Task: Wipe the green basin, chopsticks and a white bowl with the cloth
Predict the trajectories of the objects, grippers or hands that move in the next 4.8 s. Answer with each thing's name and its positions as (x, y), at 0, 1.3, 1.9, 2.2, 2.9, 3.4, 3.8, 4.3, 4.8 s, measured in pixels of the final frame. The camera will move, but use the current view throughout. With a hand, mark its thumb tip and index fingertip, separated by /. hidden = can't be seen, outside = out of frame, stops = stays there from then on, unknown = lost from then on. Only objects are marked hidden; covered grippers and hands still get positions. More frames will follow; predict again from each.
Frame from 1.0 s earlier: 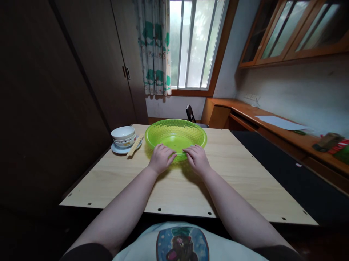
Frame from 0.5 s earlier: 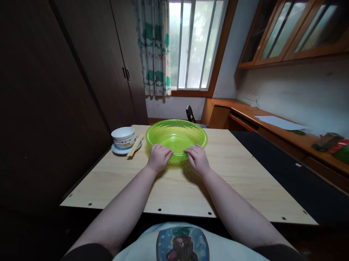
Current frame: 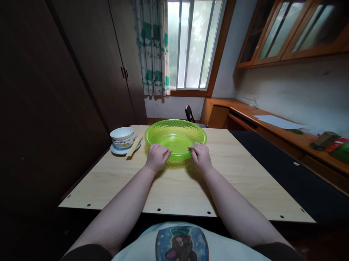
gray-blue cloth: (190, 149) (186, 150) (185, 151) (187, 150) (188, 151) (182, 154) (184, 152) (194, 144) (194, 144)
left hand: (171, 151)/(169, 154) (176, 155)/(175, 154) (172, 152)/(170, 154) (172, 152)/(169, 154) (167, 149)/(166, 153) (175, 154)/(176, 151) (175, 154)/(175, 152) (174, 153)/(174, 153) (168, 150)/(167, 154)
right hand: (192, 150)/(187, 150) (186, 153)/(182, 150) (186, 153)/(182, 152) (188, 151)/(185, 151) (191, 149)/(187, 148) (183, 154)/(182, 150) (186, 153)/(182, 148) (189, 150)/(185, 149) (192, 148)/(188, 147)

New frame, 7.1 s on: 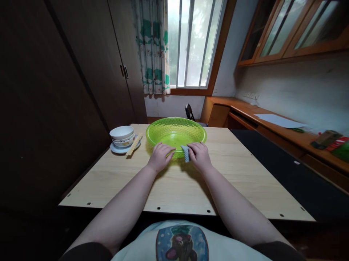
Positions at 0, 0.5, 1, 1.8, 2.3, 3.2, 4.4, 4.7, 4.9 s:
gray-blue cloth: (186, 152) (189, 148) (192, 144) (194, 143) (196, 142) (192, 145) (193, 144) (194, 144) (196, 143)
left hand: (174, 152)/(176, 150) (174, 152)/(176, 150) (172, 150)/(172, 150) (169, 148)/(170, 148) (169, 149)/(168, 151) (174, 152)/(176, 148) (167, 147)/(167, 147) (175, 153)/(176, 152) (173, 152)/(173, 152)

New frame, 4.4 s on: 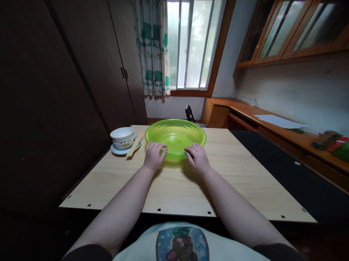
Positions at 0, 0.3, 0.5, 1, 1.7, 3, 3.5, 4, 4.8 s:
gray-blue cloth: (193, 145) (194, 145) (196, 144) (193, 145) (192, 145) (198, 141) (199, 142) (200, 143) (201, 146)
left hand: (167, 148)/(167, 148) (175, 154)/(176, 153) (173, 153)/(173, 153) (167, 149)/(166, 153) (178, 156)/(179, 153) (176, 156)/(175, 149) (174, 156)/(174, 152) stops
right hand: (186, 153)/(183, 150) (185, 154)/(181, 151) (190, 150)/(186, 149) (187, 153)/(183, 152) (186, 153)/(181, 151) (197, 144)/(197, 138) (198, 144)/(200, 137) (196, 144)/(200, 137) (206, 140)/(200, 138)

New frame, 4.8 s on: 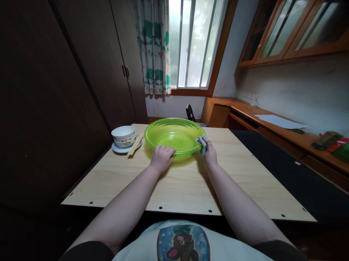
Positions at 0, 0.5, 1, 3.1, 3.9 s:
green plastic basin: (176, 137) (176, 137) (174, 137) (181, 143) (181, 143)
gray-blue cloth: (202, 145) (204, 148) (202, 147) (189, 152) (187, 152)
left hand: (173, 155)/(175, 153) (173, 154)/(174, 152) (171, 148)/(171, 145) (167, 143)/(164, 135) (181, 144)/(182, 137)
right hand: (207, 140)/(202, 137) (207, 139)/(204, 141) (206, 139)/(205, 143) (193, 148)/(194, 145) (187, 151)/(187, 146)

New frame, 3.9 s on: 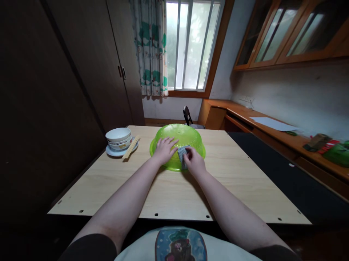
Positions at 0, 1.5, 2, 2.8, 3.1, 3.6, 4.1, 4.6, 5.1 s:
green plastic basin: (178, 146) (173, 147) (172, 147) (169, 146) stops
left hand: (177, 147)/(178, 140) (173, 148)/(174, 141) (172, 147)/(173, 141) (172, 148)/(173, 143) (181, 156)/(181, 148) (176, 153)/(179, 148) (177, 152)/(179, 147) (177, 153)/(177, 145) (175, 151)/(177, 144)
right hand: (183, 154)/(184, 149) (185, 153)/(187, 151) (183, 154)/(185, 153) (180, 157)/(181, 154) (182, 155)/(183, 151) (179, 157)/(182, 156) (184, 154)/(187, 156) (185, 152)/(188, 155) (179, 157)/(179, 155)

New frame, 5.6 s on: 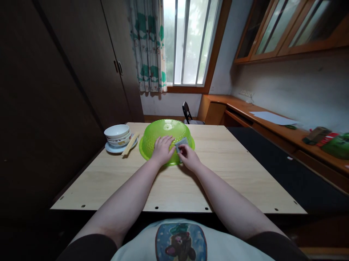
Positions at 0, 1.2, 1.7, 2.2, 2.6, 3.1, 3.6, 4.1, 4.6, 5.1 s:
green plastic basin: (167, 141) (167, 141) (167, 141) (168, 137) (169, 136) (167, 133) (166, 133) (163, 132) stops
gray-blue cloth: (181, 147) (183, 147) (183, 148) (186, 143) (188, 139) (186, 135) (186, 135) (174, 132) (175, 133) (179, 131)
left hand: (175, 146)/(176, 138) (144, 140)/(143, 140) (145, 142)/(144, 141) unknown
right hand: (179, 153)/(178, 148) (183, 150)/(181, 146) (183, 150)/(182, 146) (184, 149)/(183, 144) (188, 147)/(184, 141) (184, 151)/(183, 142) (184, 148)/(180, 144) (173, 135)/(170, 131) (171, 141)/(168, 128) (174, 138)/(172, 125)

